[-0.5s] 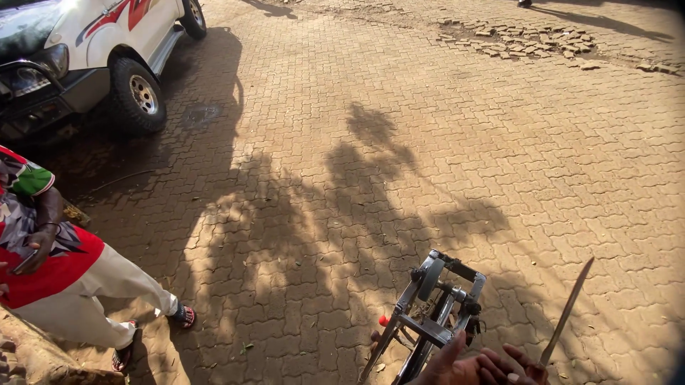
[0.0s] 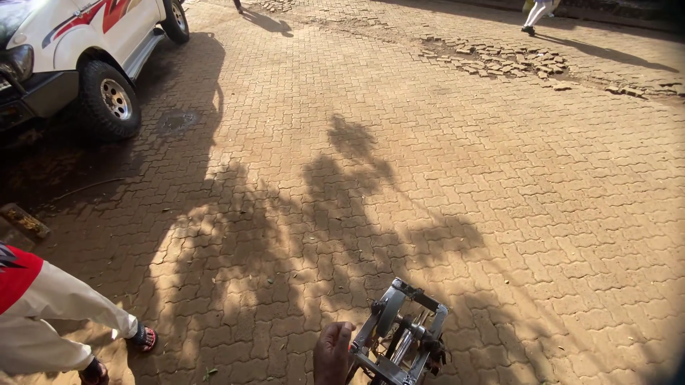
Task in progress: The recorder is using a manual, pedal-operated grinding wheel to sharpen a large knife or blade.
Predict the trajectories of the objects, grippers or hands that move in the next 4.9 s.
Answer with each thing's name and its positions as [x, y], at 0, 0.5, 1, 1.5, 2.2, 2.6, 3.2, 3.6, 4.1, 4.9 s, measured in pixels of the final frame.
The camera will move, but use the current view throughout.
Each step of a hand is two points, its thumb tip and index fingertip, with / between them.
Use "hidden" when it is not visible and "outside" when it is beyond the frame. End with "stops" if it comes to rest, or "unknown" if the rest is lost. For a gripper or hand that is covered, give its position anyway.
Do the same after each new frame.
large wooden-handled knife: [525, 343] [509, 353] [478, 339] [487, 358] [458, 335] [394, 306] [487, 352] [457, 329] [410, 307] [436, 307]
left hand: [347, 326]/[352, 334] [362, 332]/[369, 346] [374, 331]/[380, 339] [410, 317]/[391, 301] [397, 306]/[379, 296] [341, 286]/[326, 283] [424, 317]/[399, 307] [396, 302]/[378, 298] [354, 289]/[336, 287] [378, 288]/[360, 286]

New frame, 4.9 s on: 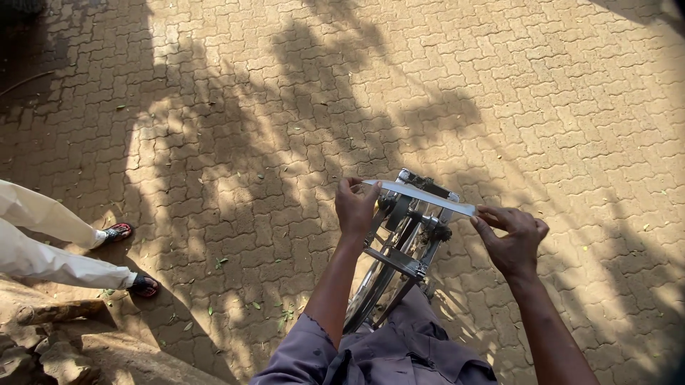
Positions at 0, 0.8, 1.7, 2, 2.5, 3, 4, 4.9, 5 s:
large wooden-handled knife: [442, 202] [477, 229] [411, 201] [480, 232] [471, 225] [441, 213] [394, 203] [478, 227] [460, 222]
left hand: [380, 185]/[359, 184] [416, 200]/[392, 195] [352, 186]/[333, 188] [416, 203]/[394, 200] [407, 202]/[384, 198] [380, 193]/[358, 191] [335, 190]/[316, 191] [415, 201]/[388, 194] [395, 199]/[372, 196]
right hand: [471, 223]/[479, 212] [505, 255]/[514, 245] [439, 219]/[446, 207] [507, 253]/[516, 242] [500, 243]/[509, 234] [472, 231]/[481, 220] [424, 219]/[433, 208] [511, 252]/[521, 242] [491, 242]/[501, 231]

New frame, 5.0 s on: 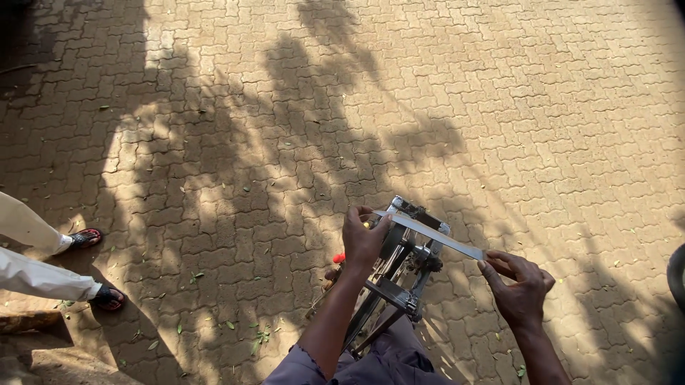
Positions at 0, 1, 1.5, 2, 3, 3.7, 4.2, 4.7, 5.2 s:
large wooden-handled knife: [451, 243] [473, 259] [462, 270] [471, 265] [384, 216] [469, 268] [403, 232] [482, 272] [423, 233]
left hand: [389, 215]/[366, 210] [416, 229]/[391, 218] [432, 223]/[396, 208] [422, 223]/[393, 214] [324, 199]/[305, 199] [408, 233]/[384, 223] [344, 209]/[327, 209] [426, 239]/[402, 228] [362, 210]/[345, 209]
right hand: [479, 264]/[488, 254] [501, 286]/[511, 277] [497, 301]/[492, 300] [497, 294]/[498, 288] [414, 236]/[419, 226] [497, 294]/[504, 284] [431, 252]/[437, 240] [504, 284]/[508, 277] [448, 253]/[455, 243]

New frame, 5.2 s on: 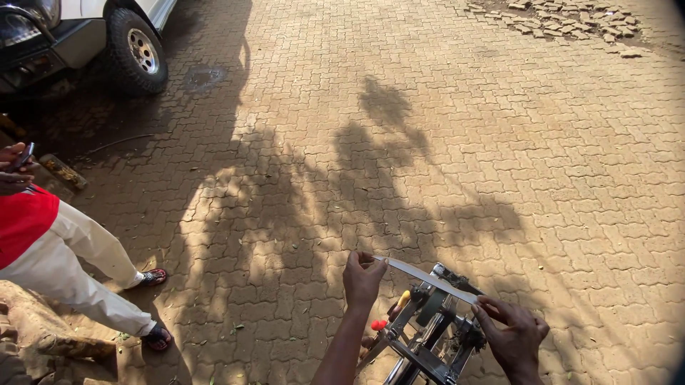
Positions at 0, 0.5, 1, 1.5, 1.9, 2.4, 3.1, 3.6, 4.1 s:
large wooden-handled knife: [447, 288] [494, 322] [478, 299] [455, 294] [502, 325] [432, 276] [503, 327] [477, 302] [412, 267]
left hand: [387, 260]/[370, 259] [430, 282]/[410, 277] [415, 269]/[394, 263] [395, 265]/[375, 260] [439, 284]/[412, 271] [374, 254]/[356, 250] [438, 285]/[417, 279] [414, 274]/[394, 267] [354, 243]/[338, 240]
right hand: [475, 311]/[482, 300] [525, 349]/[534, 342] [507, 325]/[515, 315] [484, 321]/[492, 312] [535, 359]/[547, 355] [460, 300]/[468, 292] [537, 357]/[546, 350] [508, 330]/[516, 322] [440, 287]/[447, 279]

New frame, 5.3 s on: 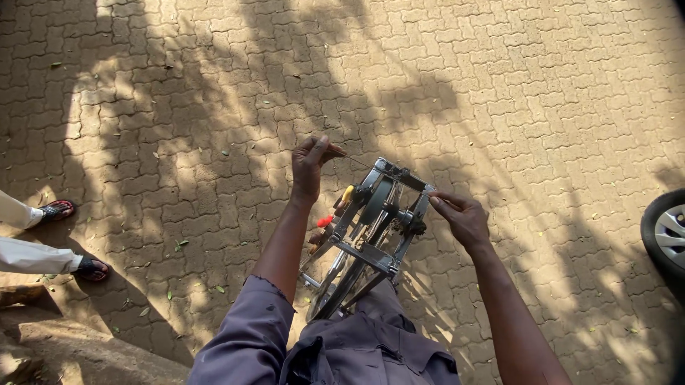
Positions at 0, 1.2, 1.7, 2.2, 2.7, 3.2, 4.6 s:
large wooden-handled knife: [400, 181] [378, 177] [464, 223] [385, 183] [436, 204] [476, 229] [442, 208]
left hand: [323, 137]/[330, 146] [296, 134]/[302, 142] [394, 178]/[395, 187] [303, 148]/[309, 155] [362, 161]/[366, 169] [403, 184]/[405, 192] [381, 153]/[391, 161]
right hand: [434, 201]/[433, 194] [412, 192]/[411, 185] [495, 238]/[495, 231] [418, 198]/[418, 190] [466, 220]/[467, 212] [506, 245]/[511, 238] [490, 228]/[493, 242]

